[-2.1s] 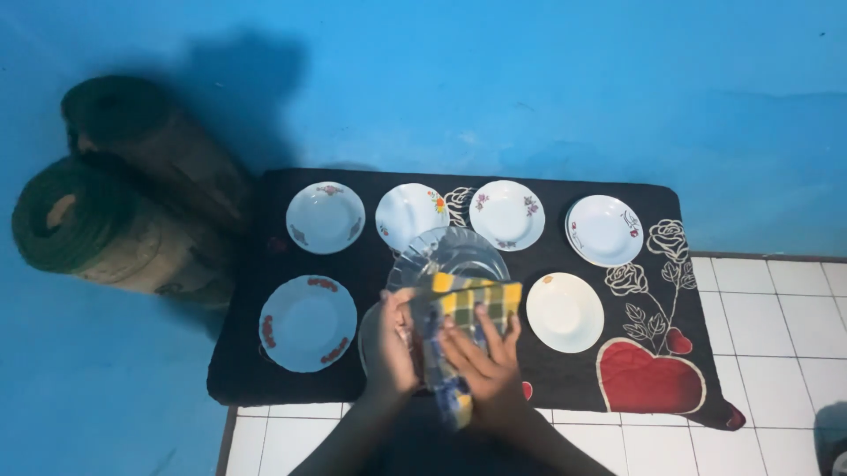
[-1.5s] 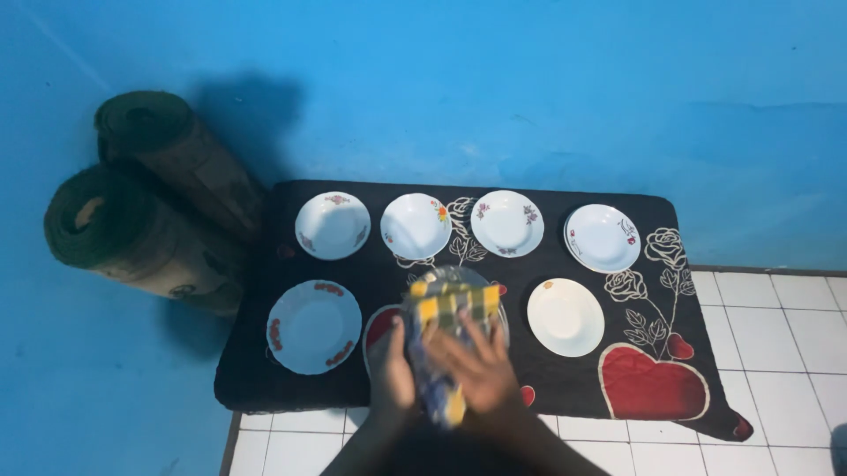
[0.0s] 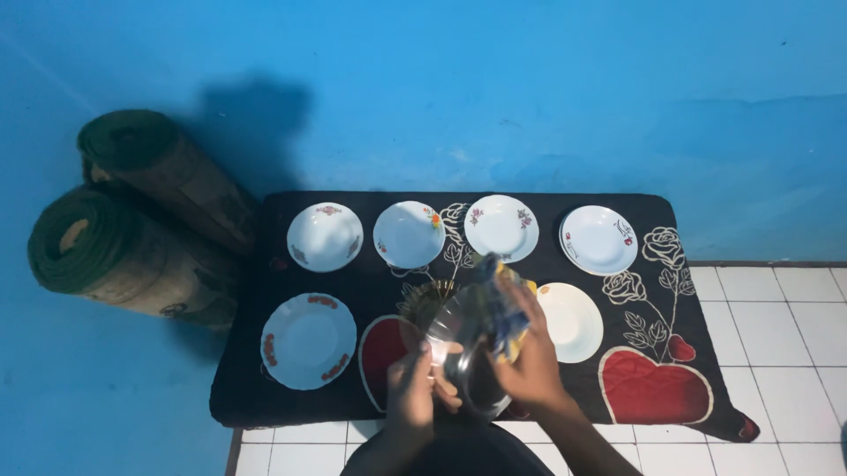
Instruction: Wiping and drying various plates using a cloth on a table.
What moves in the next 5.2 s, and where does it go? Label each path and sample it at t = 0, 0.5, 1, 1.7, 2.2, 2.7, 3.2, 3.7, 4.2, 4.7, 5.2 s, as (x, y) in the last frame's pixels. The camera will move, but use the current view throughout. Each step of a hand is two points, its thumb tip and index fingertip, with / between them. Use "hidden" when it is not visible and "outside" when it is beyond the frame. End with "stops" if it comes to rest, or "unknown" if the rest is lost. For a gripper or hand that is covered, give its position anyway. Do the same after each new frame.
clear glass plate: (474, 354) (446, 314) (456, 331) (458, 317) (441, 302) (462, 327) (435, 302) (459, 319) (457, 329) (437, 309) (464, 339)
yellow and blue checkered cloth: (504, 309) (477, 351) (474, 319) (505, 285) (461, 346) (492, 288) (486, 337) (458, 324) (506, 313) (461, 355) (488, 305)
left hand: (420, 343)/(453, 345) (380, 323)/(417, 319) (407, 324)/(440, 327) (395, 311)/(433, 311) (380, 310)/(416, 312) (412, 328)/(442, 337) (368, 303)/(407, 302) (424, 337)/(420, 326) (394, 324)/(431, 331) (391, 322)/(414, 321) (417, 338)/(442, 345)
right hand: (481, 343)/(505, 289) (468, 367)/(470, 366) (460, 353)/(462, 305) (485, 312)/(502, 264) (450, 408)/(444, 376) (470, 311)/(493, 259) (485, 349)/(487, 339) (451, 346)/(435, 331) (474, 335)/(492, 290) (444, 408)/(441, 373) (459, 343)/(484, 279)

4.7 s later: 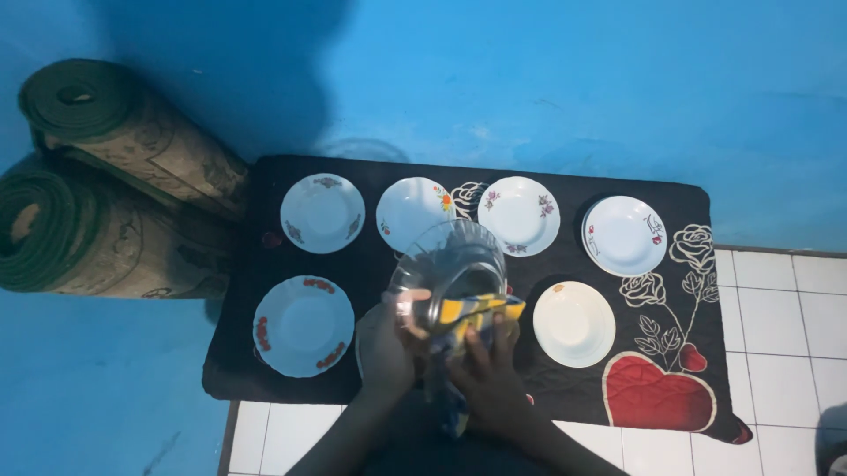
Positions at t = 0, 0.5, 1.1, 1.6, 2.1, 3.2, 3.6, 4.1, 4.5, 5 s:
clear glass plate: (447, 291) (475, 325) (465, 324) (474, 344) (486, 386) (480, 367) (465, 358) (446, 335) (467, 341) (448, 300)
yellow and blue checkered cloth: (468, 338) (507, 296) (516, 334) (468, 367) (555, 352) (483, 380) (516, 353) (449, 369) (522, 308) (467, 343)
left hand: (396, 303)/(421, 300) (424, 322)/(449, 329) (389, 321)/(429, 322) (430, 362)/(433, 344) (430, 383)/(456, 386) (426, 375)/(443, 364) (381, 355)/(427, 350) (401, 346)/(411, 336) (400, 329)/(441, 327) (396, 302)/(411, 291)
right hand: (446, 391)/(447, 358) (471, 334)/(506, 266) (487, 364)/(507, 327) (451, 406)/(437, 387) (538, 380)/(564, 324) (455, 410)/(458, 387) (500, 371)/(515, 339) (441, 409)/(425, 384) (498, 337)/(521, 288) (453, 409)/(449, 366)

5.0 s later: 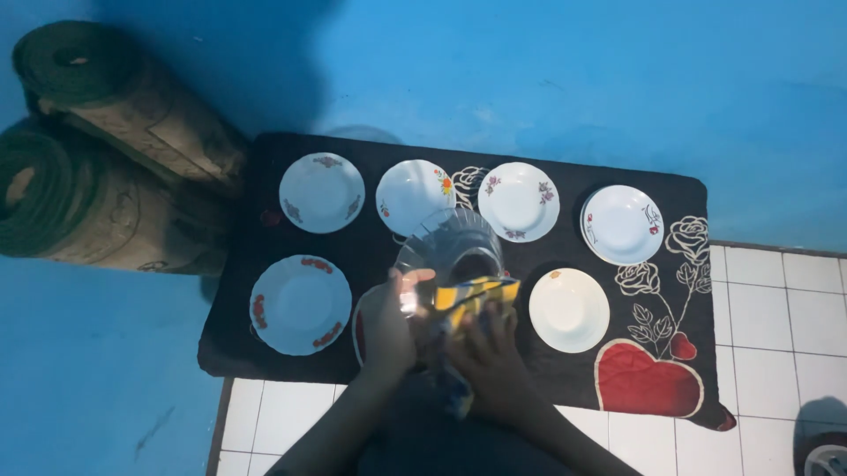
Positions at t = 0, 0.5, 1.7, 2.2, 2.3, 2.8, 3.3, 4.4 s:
clear glass plate: (450, 275) (476, 301) (464, 291) (454, 264) (461, 270) (457, 289) (464, 284) (461, 277)
yellow and blue checkered cloth: (466, 320) (507, 261) (489, 255) (456, 307) (454, 296) (512, 273) (470, 270) (462, 292)
left hand: (398, 274)/(412, 265) (428, 289)/(462, 298) (415, 290)/(439, 306) (386, 279)/(421, 279) (403, 285)/(419, 280) (396, 287)/(427, 292) (408, 283)/(439, 292) (398, 285)/(429, 294)
right hand: (449, 383)/(448, 341) (480, 299)/(499, 241) (465, 284)/(473, 237) (421, 372)/(421, 321) (441, 320)/(422, 303) (494, 292)/(510, 251) (441, 293)/(434, 278) (441, 313)/(430, 301)

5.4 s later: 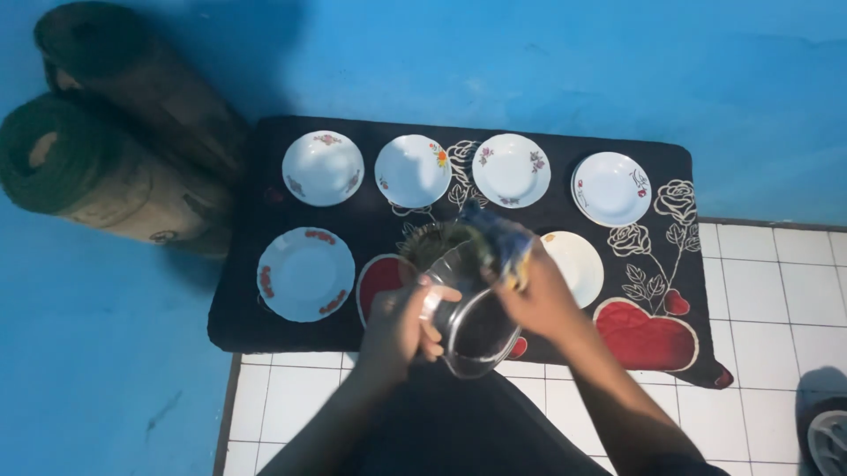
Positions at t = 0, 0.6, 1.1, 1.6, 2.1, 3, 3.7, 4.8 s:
clear glass plate: (474, 309) (461, 286) (489, 318) (507, 264) (499, 302) (468, 287) (451, 297) (423, 232)
yellow and blue checkered cloth: (500, 246) (518, 305) (544, 318) (555, 313) (560, 307) (533, 295) (507, 296) (471, 260)
left hand: (419, 272)/(452, 294) (388, 275)/(423, 287) (427, 271)/(457, 291) (432, 278)/(461, 295) (422, 266)/(447, 285) (391, 261)/(417, 278) (379, 247)/(413, 259) (354, 248)/(385, 263)
right hand: (489, 284)/(495, 226) (527, 296)/(495, 291) (555, 299)/(527, 298) (572, 298)/(526, 284) (572, 286)/(541, 280) (541, 277)/(505, 275) (521, 271)/(496, 281) (485, 247)/(458, 242)

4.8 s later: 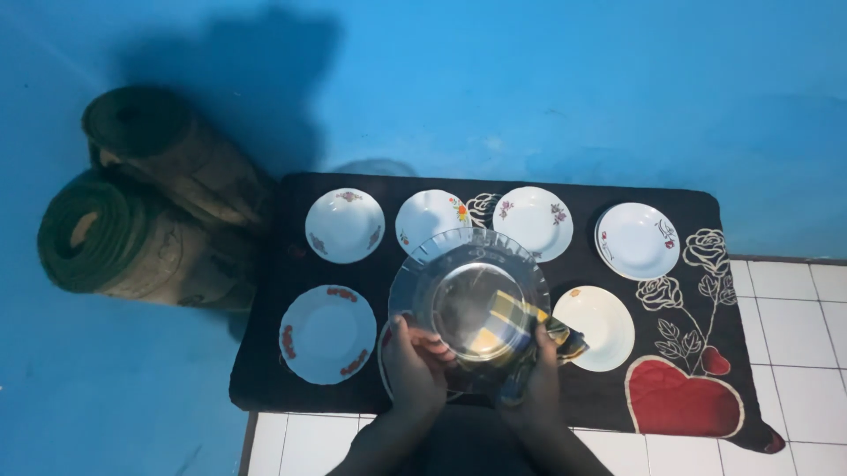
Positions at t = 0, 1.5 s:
left hand: (397, 321)/(430, 337) (408, 274)/(422, 301)
right hand: (541, 324)/(507, 313) (556, 319)/(524, 306)

